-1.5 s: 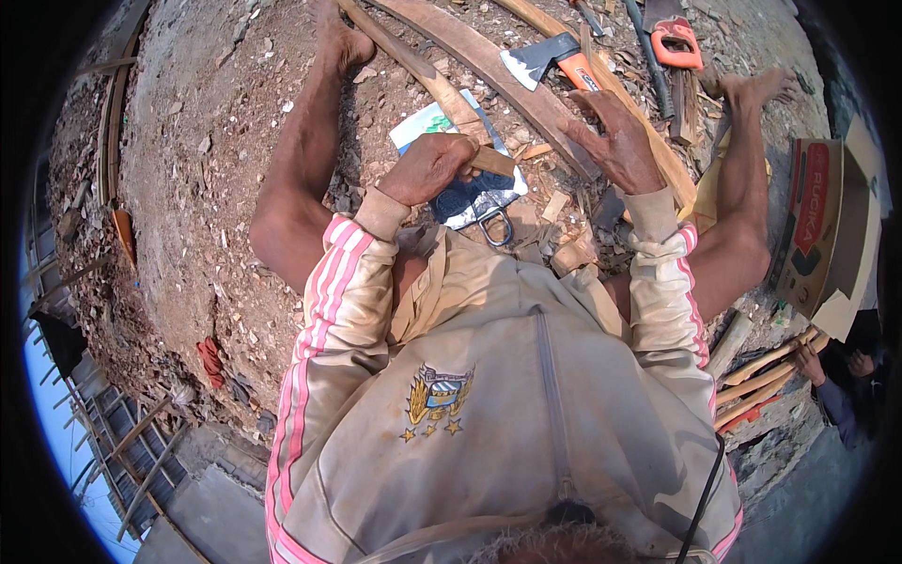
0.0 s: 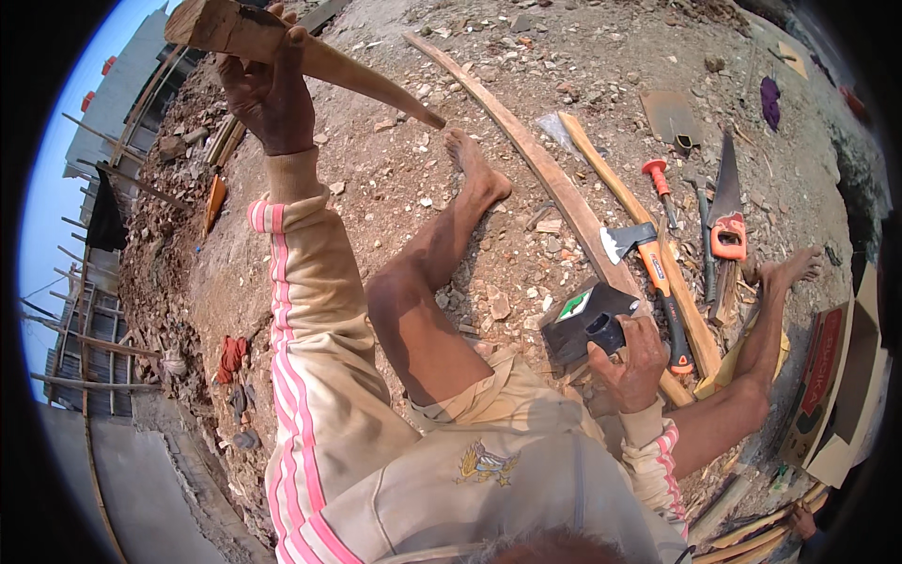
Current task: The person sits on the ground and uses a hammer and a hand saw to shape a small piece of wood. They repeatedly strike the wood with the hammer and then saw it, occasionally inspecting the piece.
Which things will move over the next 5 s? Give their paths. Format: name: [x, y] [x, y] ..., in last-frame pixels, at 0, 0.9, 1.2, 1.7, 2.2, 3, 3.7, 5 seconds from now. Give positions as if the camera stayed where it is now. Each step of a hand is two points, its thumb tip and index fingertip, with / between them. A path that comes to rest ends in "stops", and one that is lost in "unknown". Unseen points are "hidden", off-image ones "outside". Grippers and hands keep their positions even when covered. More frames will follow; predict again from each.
wooden hoe handle: [317, 61] [593, 268] [596, 267] [586, 286] [599, 281] [485, 310] [494, 269] [527, 302]
black metal hoe blade with green sticker: [589, 324] [635, 325] [636, 345] [617, 357] [615, 348] [581, 302] [519, 359] [583, 312]
left hand: [290, 35]/[257, 23] [596, 284]/[596, 239] [601, 290]/[591, 244] [593, 311]/[579, 269] [613, 304]/[593, 272] [559, 251]/[551, 202] [469, 328]/[486, 236] [605, 290]/[594, 274]
right hand: [596, 343]/[621, 318] [694, 273]/[669, 266] [691, 277]/[663, 272] [666, 279]/[644, 272] [669, 255]/[629, 265] [642, 222]/[597, 193] [600, 282]/[589, 292] [614, 253]/[600, 254]

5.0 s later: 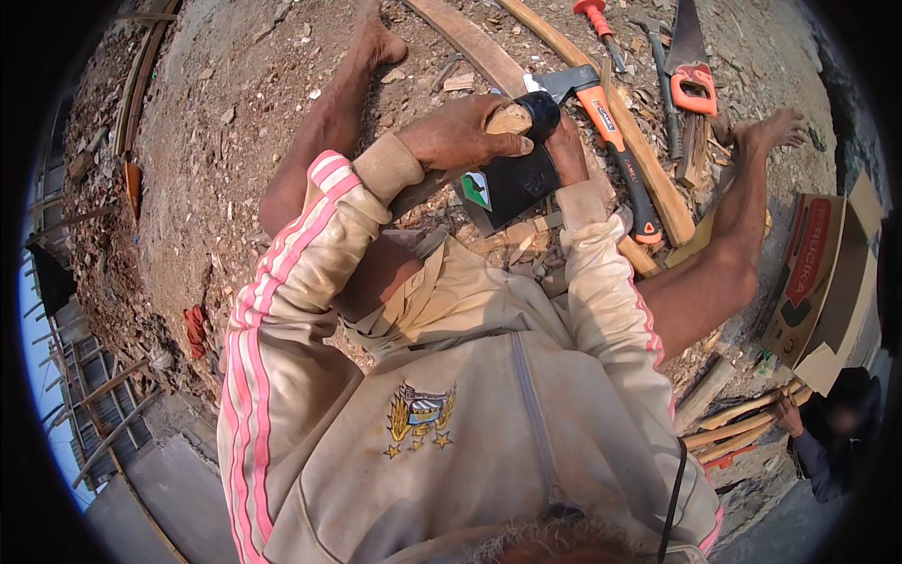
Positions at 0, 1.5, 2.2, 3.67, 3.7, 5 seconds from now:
wooden hoe handle: [430, 183] [396, 140] [408, 117] [451, 161] [452, 162] [447, 151]
black metal hoe blade with green sticker: [510, 180] [485, 142] [490, 137] [503, 178] [503, 179] [509, 174]
small wooden wedge: hidden [548, 213] [564, 168] [550, 91] [550, 92] [533, 90]
left hand: [529, 152]/[514, 133] [462, 82]/[471, 74] [479, 65]/[482, 74] [549, 128]/[541, 123] [549, 128]/[542, 123] [542, 110]/[546, 95]
right hand: [540, 103]/[524, 106] [556, 225]/[554, 213] [576, 173]/[570, 172] [561, 98]/[559, 82] [561, 98]/[559, 82] [549, 90]/[562, 95]

